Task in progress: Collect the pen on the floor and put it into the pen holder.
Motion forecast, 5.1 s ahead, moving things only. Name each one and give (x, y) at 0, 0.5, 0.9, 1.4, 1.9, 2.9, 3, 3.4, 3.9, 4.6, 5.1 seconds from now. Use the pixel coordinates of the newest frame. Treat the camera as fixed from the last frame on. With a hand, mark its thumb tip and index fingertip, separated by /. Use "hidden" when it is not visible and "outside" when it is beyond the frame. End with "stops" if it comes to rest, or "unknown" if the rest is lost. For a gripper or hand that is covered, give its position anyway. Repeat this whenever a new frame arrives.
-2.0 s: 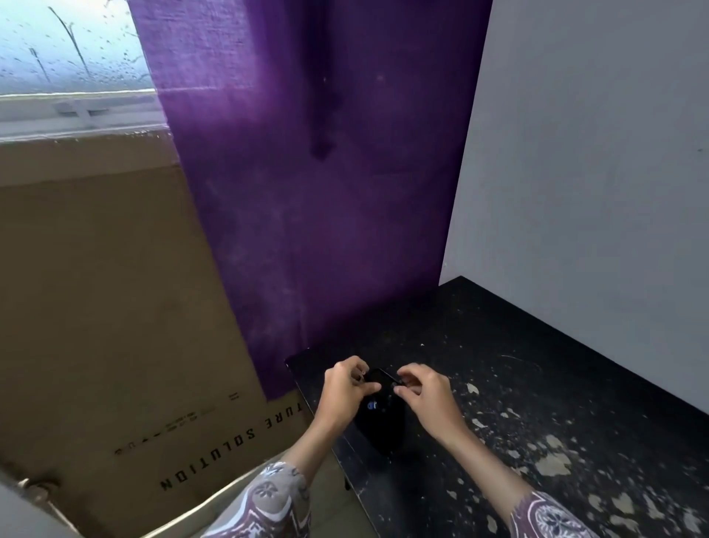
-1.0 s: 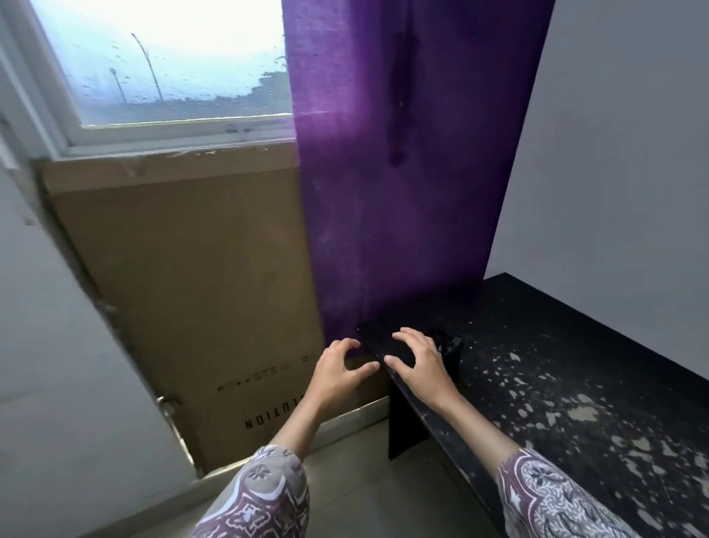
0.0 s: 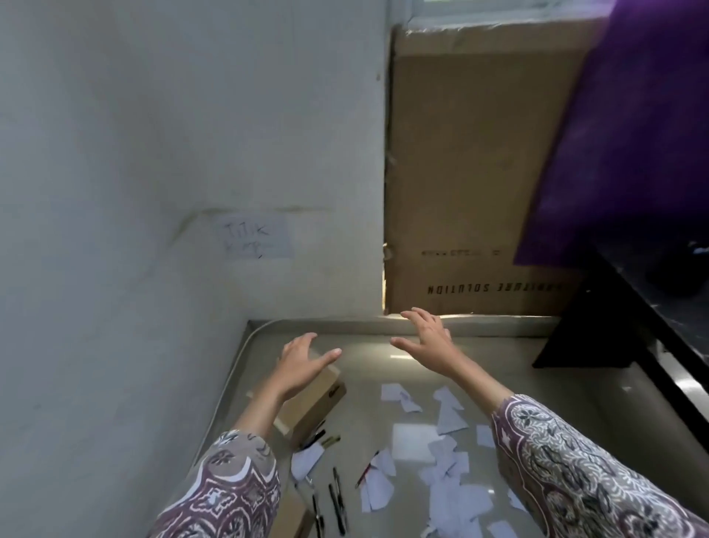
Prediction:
pair of black pens: (338, 501) (338, 501) (338, 501) (338, 501) (338, 501) (330, 481) (330, 482) (330, 481) (317, 462) (276, 480) (272, 479)
left hand: (339, 348)/(317, 331) (299, 424)/(284, 420) (315, 486)/(309, 485) (329, 513)/(324, 512) (332, 498)/(327, 500) (328, 483)/(323, 477) (332, 479)/(326, 477) (332, 478)/(327, 484) (322, 455)/(325, 459) (277, 466)/(280, 468) (274, 466)/(277, 467)
right hand: (391, 337)/(401, 311) (342, 411)/(345, 387) (334, 471)/(333, 451) (335, 504)/(328, 489) (350, 488)/(341, 476) (359, 480)/(352, 470) (358, 479)/(352, 469) (358, 483)/(351, 473) (337, 479)/(335, 472) (303, 497)/(304, 489) (317, 497)/(320, 493)

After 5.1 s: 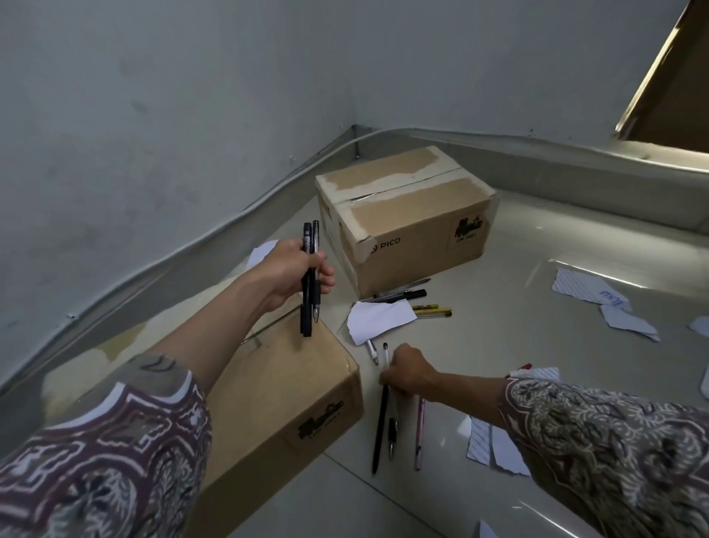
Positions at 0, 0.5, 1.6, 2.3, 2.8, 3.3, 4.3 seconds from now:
pair of black pens: (310, 277) (305, 286) (376, 252) hidden hidden hidden hidden
pair of clear pens: (391, 405) (394, 413) (438, 249) hidden hidden hidden hidden
left hand: (323, 254)/(327, 256) (320, 264)/(325, 263) (389, 233)/(390, 235) unknown
right hand: (382, 378)/(390, 373) (382, 386)/(396, 370) (426, 242)/(424, 250) unknown

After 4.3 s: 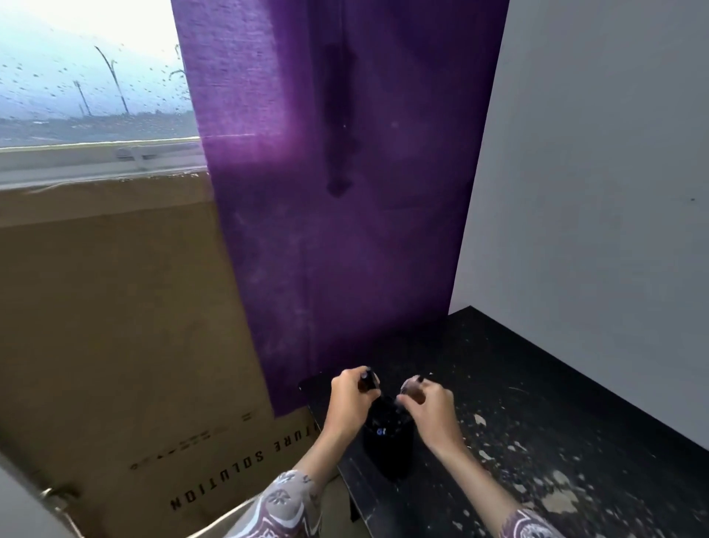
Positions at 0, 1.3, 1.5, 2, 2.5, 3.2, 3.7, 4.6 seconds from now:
left hand: (376, 390)/(379, 388) outside outside unknown
right hand: (398, 395)/(399, 398) outside outside outside outside outside outside outside

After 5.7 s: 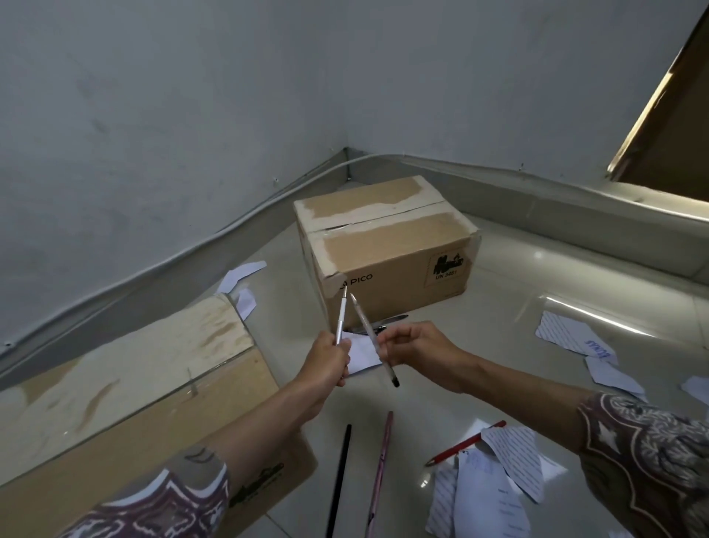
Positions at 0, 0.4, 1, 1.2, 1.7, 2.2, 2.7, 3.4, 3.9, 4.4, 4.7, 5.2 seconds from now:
white and silver pen: (341, 316) (343, 314) (318, 303) (318, 297) (309, 300) (307, 300) (318, 303) (399, 266) outside hidden hidden hidden
clear pen with black end: (374, 339) (356, 347) (329, 337) (329, 331) (323, 336) (322, 338) (330, 338) (402, 313) outside hidden hidden hidden
black pen and gray pen bunch: (375, 334) (375, 334) (375, 334) (375, 334) (365, 342) (363, 341) (380, 335) (456, 294) outside hidden hidden hidden
torn white paper scrap: (361, 353) (358, 355) (354, 359) (350, 379) (363, 383) stops
left hand: (346, 338)/(348, 345) (359, 328)/(365, 336) (326, 312)/(336, 327) (327, 308)/(336, 322) (319, 312)/(330, 324) (318, 315)/(330, 324) (327, 319)/(338, 323) (402, 296)/(417, 297) outside unknown
right hand: (381, 355)/(375, 347) (359, 354)/(358, 347) (367, 370)/(358, 335) (362, 364)/(357, 351) (381, 336)/(371, 330) (370, 335)/(364, 328) (396, 341)/(391, 332) (446, 285)/(440, 293) outside unknown

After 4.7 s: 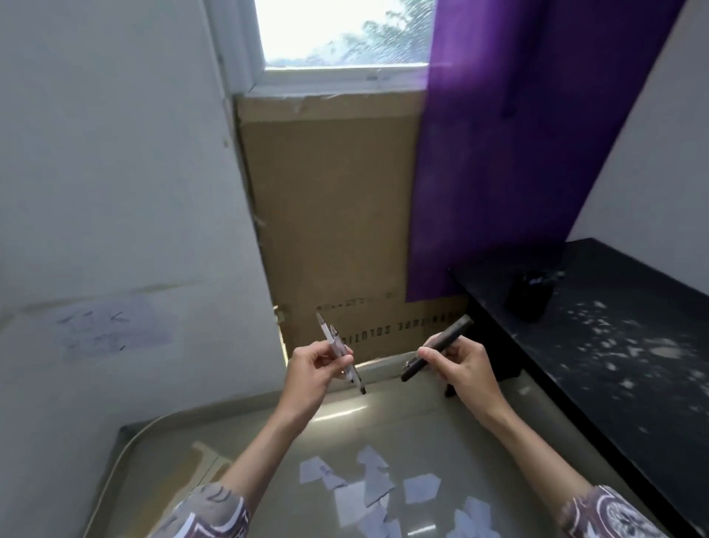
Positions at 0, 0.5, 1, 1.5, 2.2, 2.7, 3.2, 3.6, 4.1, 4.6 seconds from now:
white and silver pen: (333, 343) (481, 260) (536, 238) hidden hidden hidden hidden hidden hidden hidden
clear pen with black end: (349, 362) (492, 269) (541, 244) hidden hidden hidden hidden hidden hidden hidden
black pen and gray pen bunch: (436, 347) (582, 263) (587, 246) (556, 261) hidden hidden hidden hidden hidden hidden
left hand: (352, 361)/(354, 360) (493, 274)/(497, 267) (542, 244)/(544, 241) (541, 262)/(535, 251) (512, 261)/(504, 257) (422, 318)/(409, 311) (258, 448)/(241, 431) outside outside outside
right hand: (420, 350)/(423, 356) (566, 267)/(563, 271) (573, 249)/(574, 249) (547, 266)/(547, 256) (552, 264)/(550, 252) (459, 317)/(456, 303) (347, 429)/(344, 410) (280, 507)/(275, 486) outside outside

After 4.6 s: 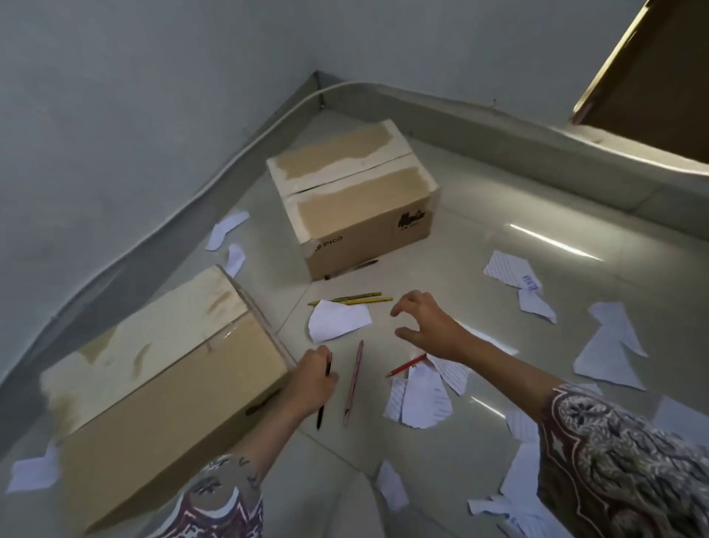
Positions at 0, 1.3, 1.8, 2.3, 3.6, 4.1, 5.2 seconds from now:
black and pink pencil pair: (339, 387) (340, 371) (341, 357) (344, 373) (353, 319) (398, 189) hidden
translucent gray pen: (351, 268) (350, 273) (350, 285) (378, 350) (384, 267) (519, 173) hidden
red pencil: (410, 364) (410, 364) (410, 364) (410, 364) (385, 303) (512, 226) hidden
left hand: (335, 366)/(330, 360) (352, 359)/(351, 354) (348, 338)/(343, 338) (350, 359)/(350, 366) (356, 298)/(360, 299) (394, 217)/(391, 225) unknown
right hand: (394, 327)/(391, 310) (364, 279)/(356, 265) (363, 284)/(356, 277) (378, 352)/(361, 337) (378, 268)/(379, 272) (493, 212)/(485, 223) unknown

